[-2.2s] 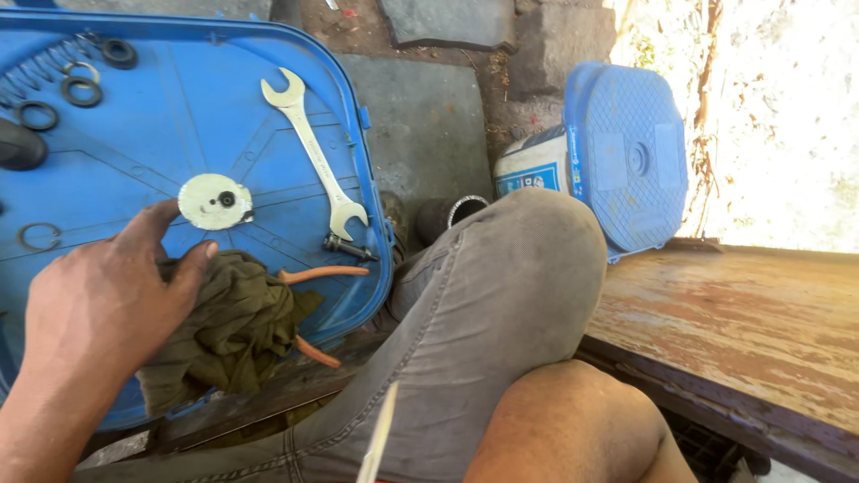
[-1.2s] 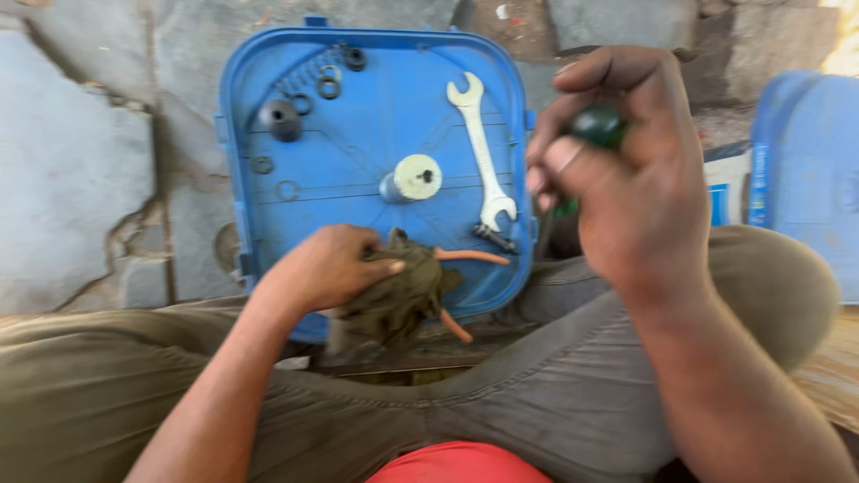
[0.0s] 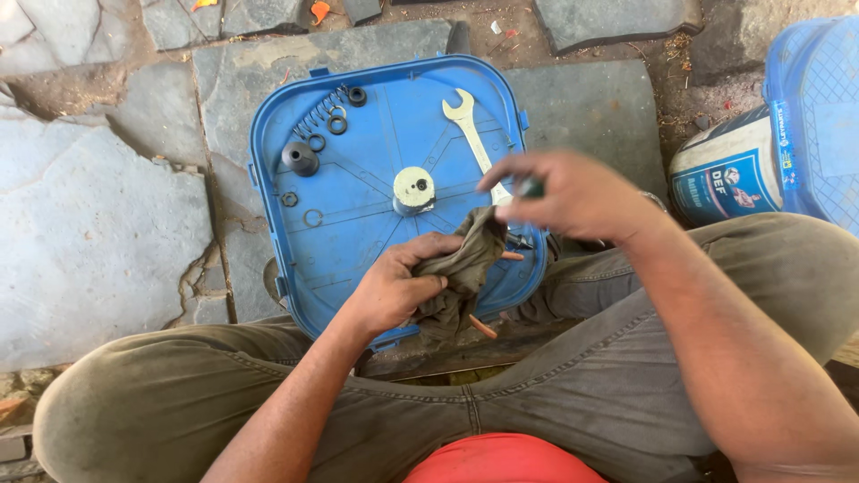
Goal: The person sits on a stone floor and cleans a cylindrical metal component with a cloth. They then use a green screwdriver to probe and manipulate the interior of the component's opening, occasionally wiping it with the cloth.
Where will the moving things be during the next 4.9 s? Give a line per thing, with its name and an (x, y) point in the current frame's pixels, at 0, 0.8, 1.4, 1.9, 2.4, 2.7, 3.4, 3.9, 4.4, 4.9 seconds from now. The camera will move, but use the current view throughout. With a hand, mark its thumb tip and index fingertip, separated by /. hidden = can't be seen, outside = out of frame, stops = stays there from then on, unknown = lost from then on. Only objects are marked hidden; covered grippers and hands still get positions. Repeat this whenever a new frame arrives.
green-handled screwdriver: (523, 192) (498, 212) (481, 144) (501, 144) (479, 139) (464, 153) (443, 185) (421, 234) (412, 242) (458, 215)
olive green cloth: (459, 271) (457, 268) (435, 238) (431, 242) (434, 241) (431, 242) (418, 262) (391, 299) (343, 300) (330, 305)
cylindrical metal component: (413, 189) (413, 189) (426, 187) (428, 189) (426, 189) (427, 192) hidden hidden (402, 200) (400, 202)
left hand: (439, 286)/(468, 248) (430, 280)/(413, 266) (418, 203)/(386, 222) (423, 203)/(387, 229) (423, 204)/(385, 232) (424, 205)/(385, 231) (418, 208)/(402, 175) (415, 221)/(408, 184) (413, 212)/(408, 184) (410, 213)/(404, 183)
right hand: (506, 206)/(494, 187) (474, 240)/(474, 238) (448, 153)/(471, 158) (542, 54)/(508, 136) (533, 70)/(475, 124) (492, 94)/(451, 135) (416, 197)/(411, 212) (399, 268)/(383, 229) (440, 292)/(381, 268) (453, 253)/(469, 215)

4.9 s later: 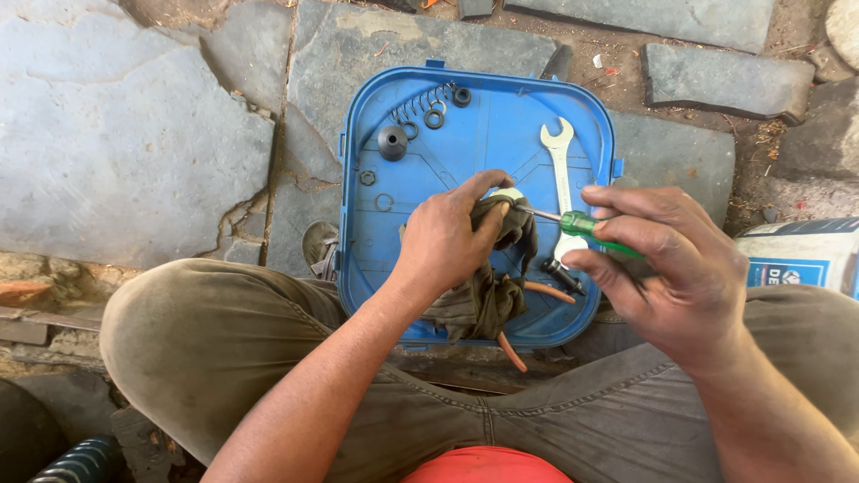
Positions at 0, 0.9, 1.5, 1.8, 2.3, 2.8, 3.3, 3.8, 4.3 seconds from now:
green-handled screwdriver: (584, 225) (593, 199) (589, 191) (560, 200) (567, 208) (532, 241) (550, 256) (568, 271) (588, 249)
cylindrical metal component: (506, 197) (501, 199) (506, 201) (502, 203) (501, 201) (488, 201) (505, 199) stops
right hand: (564, 260)/(598, 229) (608, 210)/(626, 181) (635, 177)/(597, 160) (635, 147)/(572, 194) (624, 180)/(581, 181) (545, 241)/(511, 226) (580, 240)/(553, 249) (529, 304)/(540, 266) (571, 276)/(559, 260)

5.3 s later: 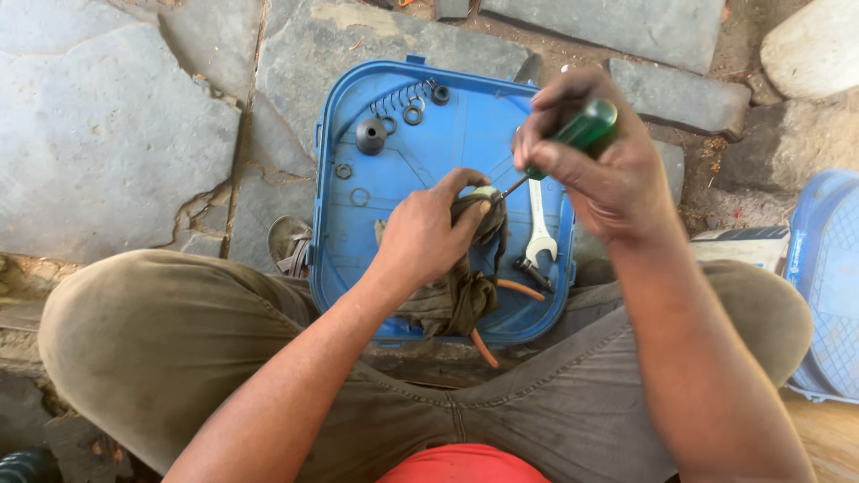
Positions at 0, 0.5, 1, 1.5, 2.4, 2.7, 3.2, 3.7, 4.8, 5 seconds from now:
green-handled screwdriver: (557, 150) (589, 153) (558, 177) (566, 199) (576, 227) (573, 229) (609, 224) (649, 165) (570, 239) (564, 247)
olive green cloth: (459, 282) (454, 286) (457, 286) (447, 297) (449, 281) (446, 280) (449, 284) (465, 256) (454, 272) (453, 268)
left hand: (485, 204)/(481, 180) (491, 206)/(490, 181) (487, 208)/(486, 181) (490, 212)/(489, 176) (480, 201)/(487, 178) (480, 201)/(487, 179) (477, 208)/(467, 182) (506, 319)/(496, 308) (505, 298)/(510, 301) (506, 301)/(504, 312)
right hand: (555, 147)/(547, 108) (685, 122)/(594, 167) (612, 134)/(560, 158) (481, 219)/(477, 221) (601, 227)/(590, 209) (576, 253)/(572, 217) (637, 250)/(619, 214) (672, 183)/(666, 154) (576, 260)/(559, 240) (568, 261)/(558, 246)

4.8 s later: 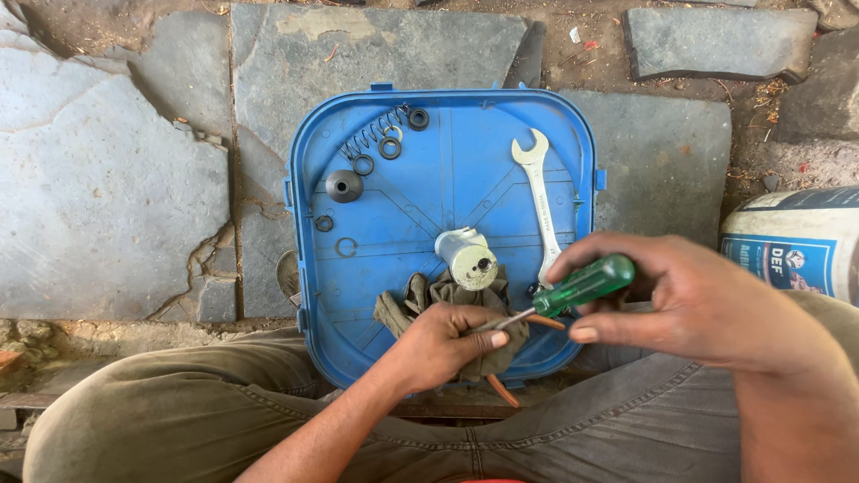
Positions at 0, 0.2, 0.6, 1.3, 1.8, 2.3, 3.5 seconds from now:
green-handled screwdriver: (561, 297) (559, 297) (616, 280) (563, 333) (569, 323) (583, 297) (559, 265)
olive green cloth: (450, 311) (448, 306) (454, 319) (463, 334) (461, 337) (460, 335) (447, 313)
left hand: (506, 338)/(515, 335) (508, 341)/(510, 347) (487, 311)/(472, 322) (460, 293)/(449, 231) (452, 288)/(455, 239) (451, 289)/(452, 235) (474, 340)/(472, 328)
right hand: (569, 328)/(550, 295) (564, 317)/(553, 294) (592, 293)/(615, 267) (535, 356)/(569, 316) (549, 364)/(558, 311) (571, 322)/(551, 290) (557, 280)/(553, 260)

